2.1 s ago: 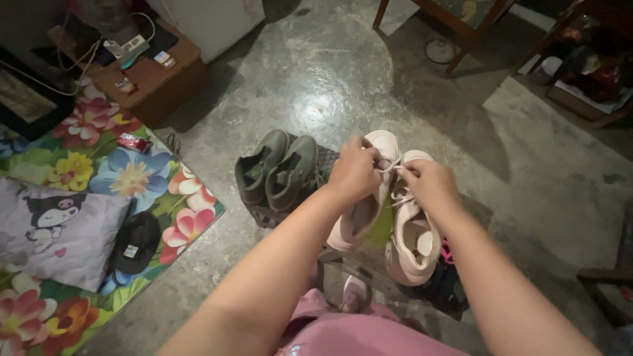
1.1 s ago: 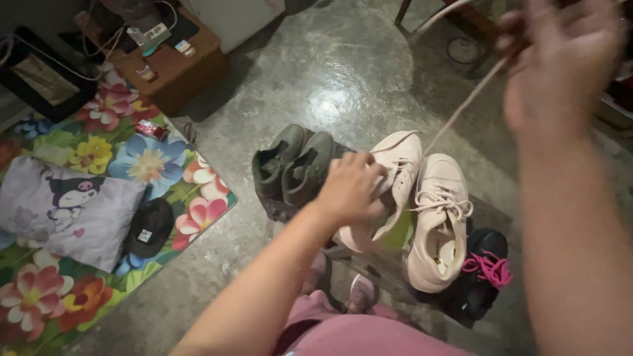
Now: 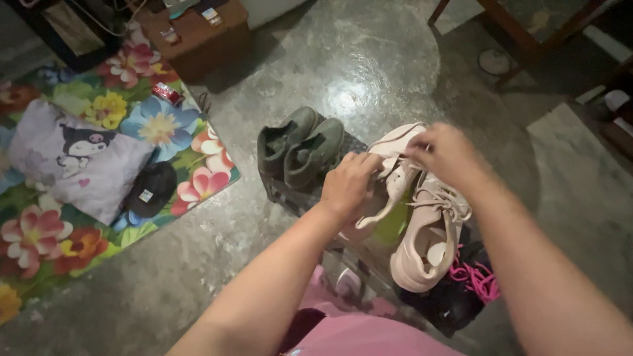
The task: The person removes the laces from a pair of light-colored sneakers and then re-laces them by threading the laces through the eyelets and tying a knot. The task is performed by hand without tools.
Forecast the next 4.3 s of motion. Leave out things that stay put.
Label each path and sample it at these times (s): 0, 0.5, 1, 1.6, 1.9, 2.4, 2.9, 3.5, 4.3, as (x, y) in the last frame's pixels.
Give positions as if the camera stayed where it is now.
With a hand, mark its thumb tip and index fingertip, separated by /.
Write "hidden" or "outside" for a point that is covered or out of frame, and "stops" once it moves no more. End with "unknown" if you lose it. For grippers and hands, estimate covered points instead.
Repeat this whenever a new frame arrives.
pale pink sneaker: (384, 180) (397, 173) stops
pale pink shoelace: (404, 158) (439, 164) (438, 165) (409, 157) (411, 154) (404, 158) stops
right hand: (412, 152)/(416, 144) (508, 128)/(510, 121) (472, 138)/(472, 130) (415, 150)/(411, 142) (417, 146)/(413, 140) (411, 151)/(402, 147) (409, 148)/(405, 143) (421, 154)/(414, 148) (413, 156)/(407, 148)

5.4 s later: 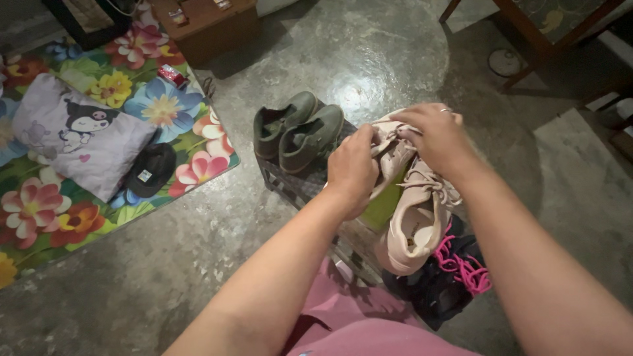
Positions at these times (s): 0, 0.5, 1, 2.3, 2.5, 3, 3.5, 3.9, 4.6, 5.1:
pale pink sneaker: (387, 158) (389, 158) (384, 159) (379, 160) (378, 162) (379, 164) (379, 163) (373, 166) stops
pale pink shoelace: (399, 133) (405, 141) (396, 142) (394, 145) (388, 146) (387, 156) (392, 148) (406, 151) (407, 156) (398, 154)
left hand: (366, 154)/(373, 140) (369, 158)/(378, 145) (368, 156)/(377, 134) (366, 146)/(369, 132) (366, 145)/(370, 134) (374, 143)/(375, 137) (368, 144)/(375, 132) (375, 144)/(389, 137) (383, 159)/(391, 150) (372, 160)/(389, 153)
right hand: (401, 137)/(393, 120) (434, 115)/(433, 112) (402, 151)/(402, 142) (366, 161)/(370, 166) (363, 168)/(369, 177) (397, 167)/(386, 154) (345, 207)/(346, 208) (384, 164)/(394, 166) (380, 181)/(403, 164) (373, 165)/(381, 153)

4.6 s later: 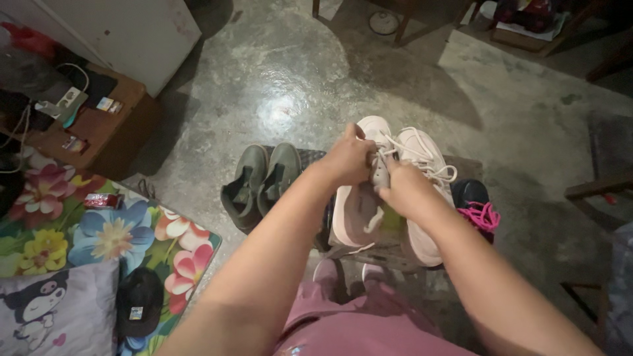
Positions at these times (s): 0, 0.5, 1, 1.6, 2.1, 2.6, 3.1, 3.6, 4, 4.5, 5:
pale pink sneaker: (363, 184) (363, 181) (364, 172) (360, 180) (364, 175) (367, 177) (357, 171) (357, 171) (357, 171) (357, 171) (361, 176)
pale pink shoelace: (383, 151) (376, 155) (367, 161) (377, 167) (379, 152) (382, 159) (372, 151) stops
left hand: (370, 168)/(373, 157) (362, 174)/(372, 160) (365, 166)/(372, 150) (375, 181)/(371, 173) (375, 164)/(377, 149) (376, 170)/(383, 158) (421, 200)/(410, 160) (427, 207)/(425, 161) (430, 208)/(422, 157) (429, 208)/(411, 159) (372, 192)/(358, 145)
right hand: (382, 188)/(389, 162) (373, 182)/(373, 167) (348, 209)/(355, 214) (374, 187)/(381, 170) (383, 174)/(390, 164) (420, 161)/(421, 155) (423, 169)/(430, 155) (438, 165)/(437, 158) stops

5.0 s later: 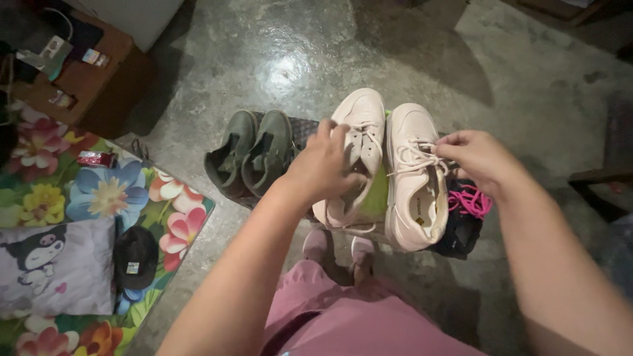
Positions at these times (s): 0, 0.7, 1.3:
left hand: (361, 180)/(349, 126) (349, 162)/(343, 138) (354, 147)/(347, 138)
right hand: (438, 150)/(436, 146) (435, 148)/(437, 145) (368, 145)/(380, 139)

